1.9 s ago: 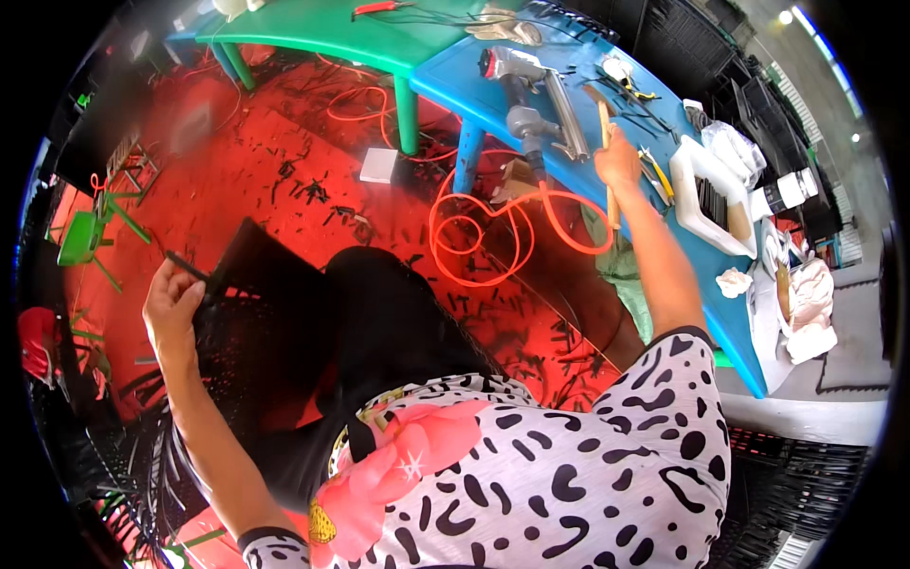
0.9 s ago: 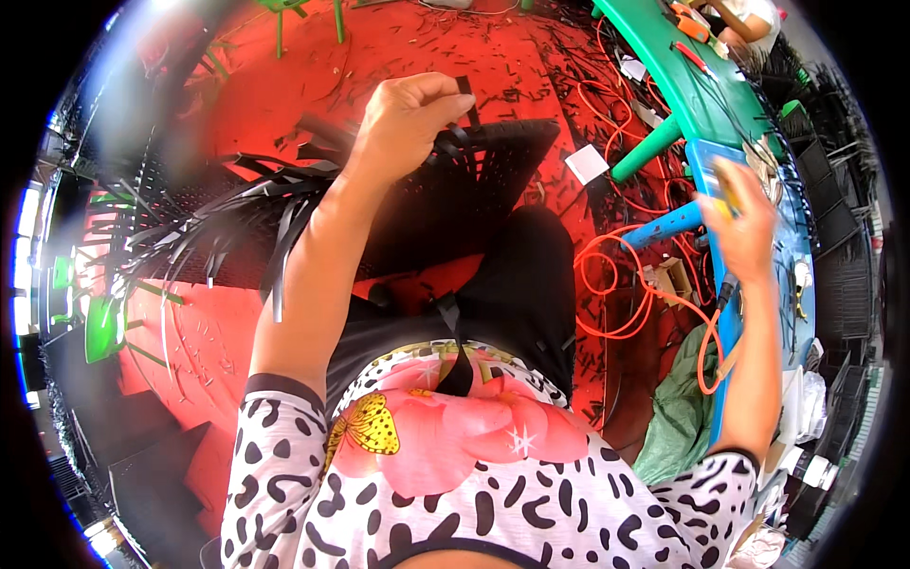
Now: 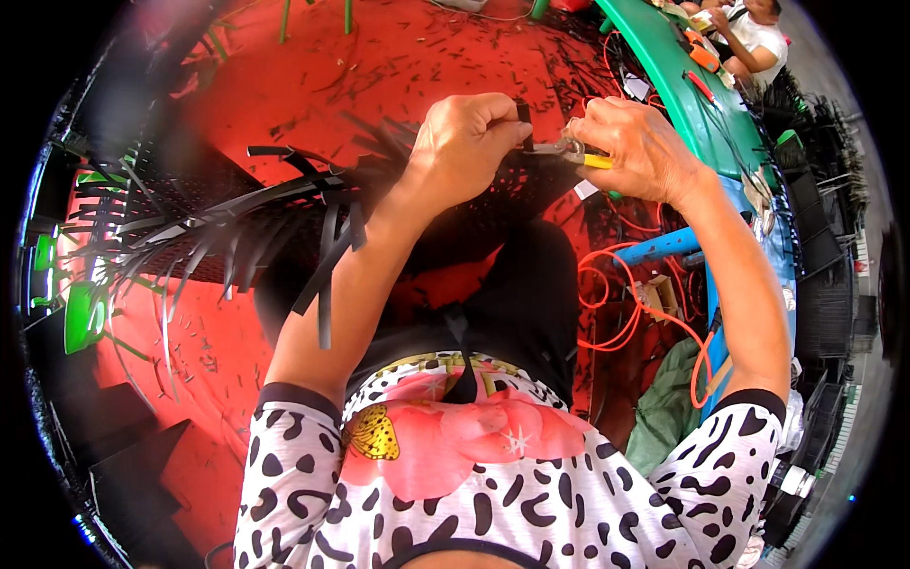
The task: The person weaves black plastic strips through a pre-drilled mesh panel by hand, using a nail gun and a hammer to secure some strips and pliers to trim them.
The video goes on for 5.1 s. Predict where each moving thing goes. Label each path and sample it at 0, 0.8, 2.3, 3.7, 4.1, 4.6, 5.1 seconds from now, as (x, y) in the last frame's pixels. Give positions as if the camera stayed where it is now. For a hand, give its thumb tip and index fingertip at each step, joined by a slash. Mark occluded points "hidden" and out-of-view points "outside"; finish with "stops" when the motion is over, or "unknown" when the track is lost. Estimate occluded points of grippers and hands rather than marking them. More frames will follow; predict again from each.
black woven mesh panel: (348, 213) (357, 224) (347, 235) (356, 219) stops
yellow-handled pliers: (574, 154) hidden (747, 394) stops
short black plastic strip: (525, 124) (497, 91) hidden hidden hidden hidden hidden
black plastic strip: hidden hidden (565, 104) (479, 120) (519, 129) (513, 138) (508, 147)
left hand: (522, 124)/(510, 134) (490, 82)/(507, 83) (513, 154)/(502, 143) (512, 172)/(523, 148) (509, 173)/(519, 151) (499, 182)/(522, 153) (506, 187)/(525, 157)
right hand: (587, 164)/(578, 130) (763, 333)/(778, 337) (555, 102)/(541, 112) (485, 114)/(491, 116) (526, 123)/(506, 114) (520, 134)/(500, 132) (514, 155)/(498, 154)

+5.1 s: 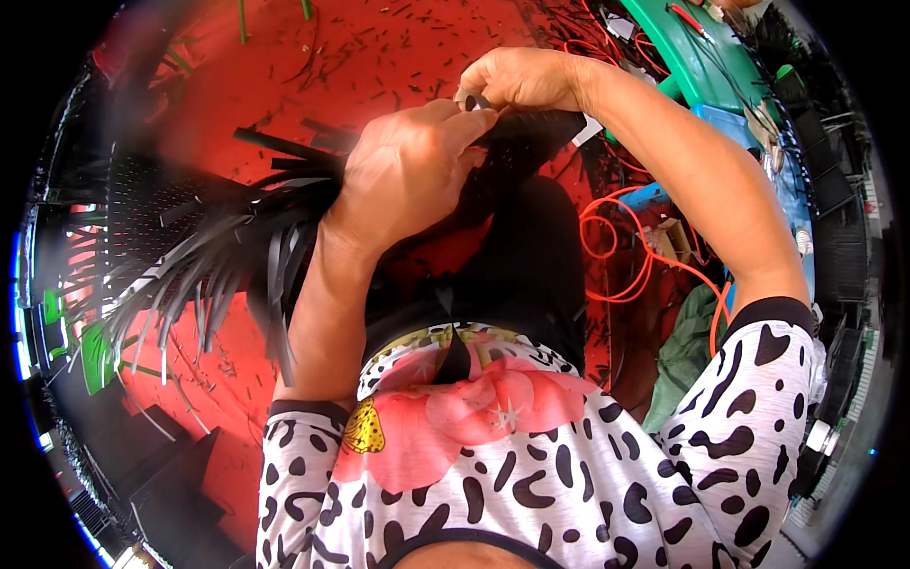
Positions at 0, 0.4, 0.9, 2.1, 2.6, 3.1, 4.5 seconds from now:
black woven mesh panel: (316, 213) (314, 216) (308, 219) (315, 212) (323, 205) (432, 195) (298, 234)
gray pneumatic nail gun: (757, 227) (757, 227) (757, 227) (757, 227) (757, 227) (755, 208) (579, 184)
left hand: (471, 150)/(486, 113) (465, 156)/(489, 117) (462, 136)/(473, 107) (475, 141)/(462, 119) (476, 129)/(477, 103) (448, 122)/(445, 100) (461, 114)/(484, 97)
right hand: (482, 112)/(464, 114) (492, 129)/(477, 139) (490, 142)/(493, 123) (462, 94)/(461, 88) (538, 32)/(529, 27) (764, 202)/(775, 217) (627, 267)/(618, 216)

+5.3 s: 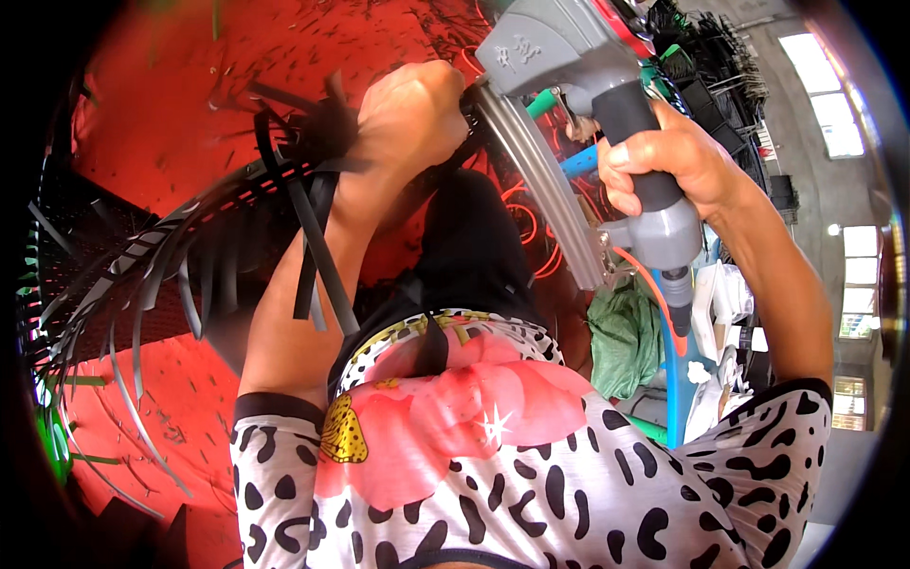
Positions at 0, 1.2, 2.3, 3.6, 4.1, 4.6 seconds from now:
black woven mesh panel: (256, 235) (292, 210) (244, 229) (251, 223) (251, 223) (220, 235)
yellow-handled pliers: (688, 273) (688, 273) (665, 124) (675, 172) (698, 255) (698, 255)
gray pneumatic nail gun: (597, 135) (647, 146) hidden (657, 154) stops
left hand: (447, 106)/(448, 88) (365, 121)/(367, 58) (414, 92)/(400, 31) (419, 66)/(406, 21) (441, 76)/(416, 35) (423, 58)/(402, 20)
right hand: (614, 150)/(619, 166) (632, 138)/(655, 138) (620, 127)/(632, 95) (651, 155)/(661, 151) (646, 163)/(655, 148) (431, 119)/(432, 96)

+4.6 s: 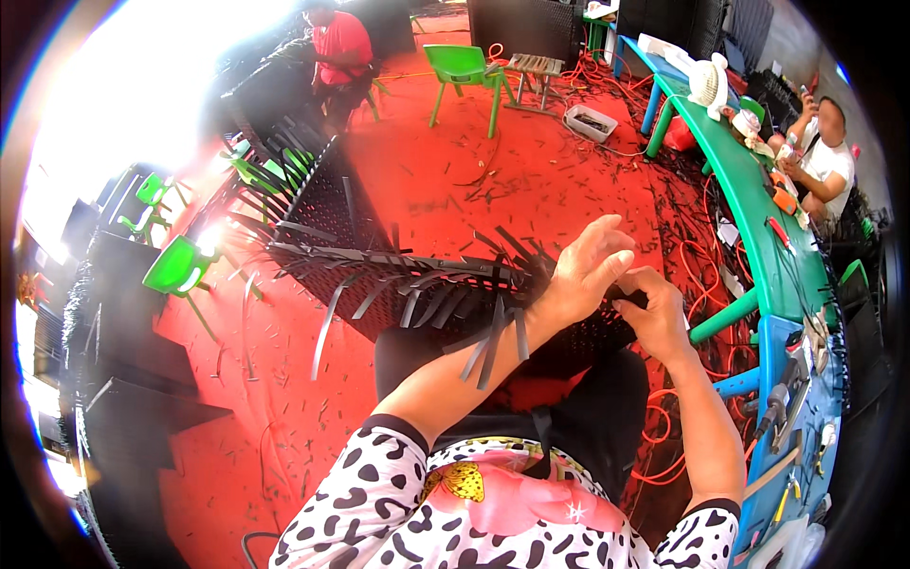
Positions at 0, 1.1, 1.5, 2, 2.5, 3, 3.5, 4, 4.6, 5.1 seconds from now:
black woven mesh panel: (441, 296) (436, 298) (465, 303) (471, 301) (460, 317) (458, 305) (459, 302) (455, 303) (456, 298) (462, 297)
black plastic strip: hidden (654, 289) (664, 268) (662, 231) (605, 253) (616, 264) (620, 267) (616, 270) (617, 280) (618, 289)
left hand: (624, 254)/(620, 218) (626, 295)/(612, 294) (615, 296)/(603, 287) (620, 303)/(609, 292) (605, 290)/(623, 275) (601, 293)/(623, 276) (603, 297)/(625, 276) (602, 301)/(623, 278) (601, 297)/(619, 275) (605, 294)/(619, 274)
right hand: (619, 301)/(625, 284) (652, 285)/(649, 296) (660, 271)/(653, 292) (656, 233)/(656, 257) (598, 247)/(616, 253) (627, 261)/(611, 247) (628, 267)/(618, 265) (614, 269)/(606, 268) (628, 262)/(609, 250) (625, 304)/(627, 295)

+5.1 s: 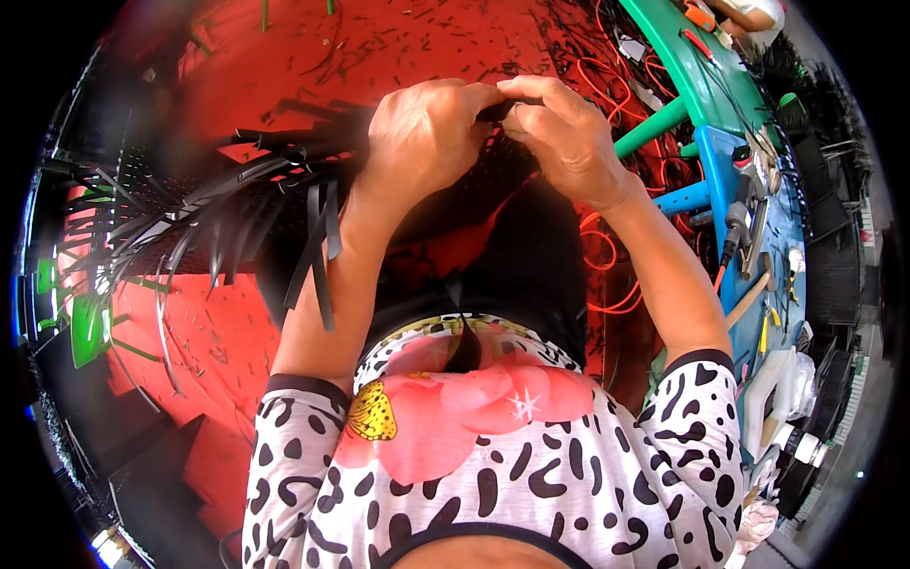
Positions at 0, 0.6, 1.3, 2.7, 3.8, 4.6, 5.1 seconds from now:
black woven mesh panel: (324, 188) (331, 213) (336, 191) (348, 180) (333, 184) (330, 186) (328, 190)
black plastic strip: (495, 111) hidden hidden hidden (496, 81) (486, 96) (489, 95)
left hand: (480, 122)/(491, 93) (494, 143)/(479, 126) (483, 127)/(489, 105) (464, 118)/(466, 92) (476, 112)/(463, 68) (474, 112)/(464, 74) (501, 120)/(470, 68)
right hand: (511, 128)/(509, 115) (514, 103)/(510, 88) (480, 97)/(489, 105) (647, 89)/(640, 72) (518, 51)/(494, 44) (506, 103)/(468, 96) (498, 102)/(476, 98)

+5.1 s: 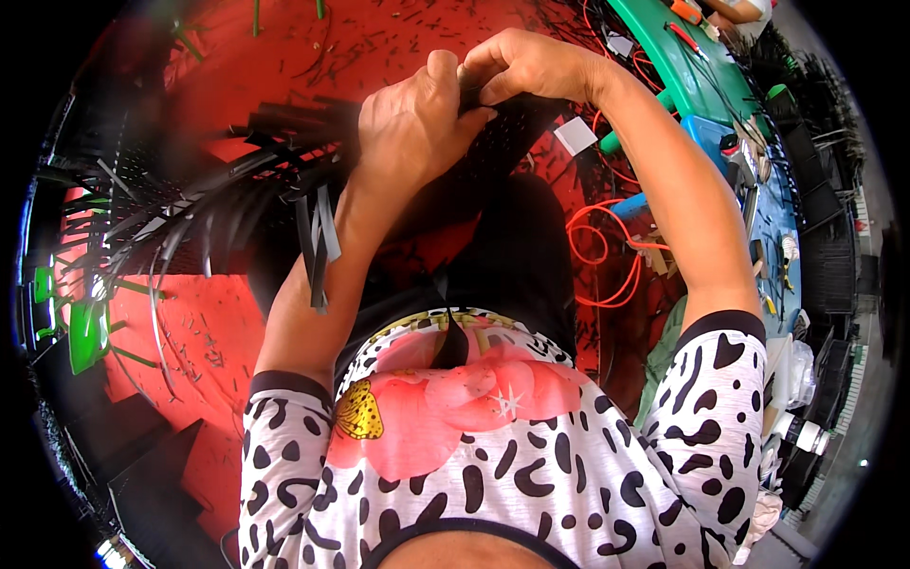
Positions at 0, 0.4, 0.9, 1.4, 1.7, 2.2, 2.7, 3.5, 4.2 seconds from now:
black plastic strip: (471, 88) hidden hidden hidden hidden (531, 42) (504, 31) (439, 81) (446, 70)
left hand: (483, 111)/(450, 63) (485, 110)/(449, 60) (482, 110)/(449, 57) (485, 108)/(446, 56) (493, 108)/(452, 64) (488, 107)/(453, 87) (495, 115)/(457, 102) (491, 113)/(459, 95) (462, 101)/(486, 85)
right hand: (479, 94)/(458, 91) (453, 83)/(447, 78) (501, 77)/(497, 66) (508, 75)/(510, 65) (505, 70)/(495, 35) (520, 52)/(505, 67) (500, 37)/(503, 66) (454, 89)/(469, 93) (454, 81)/(471, 86)

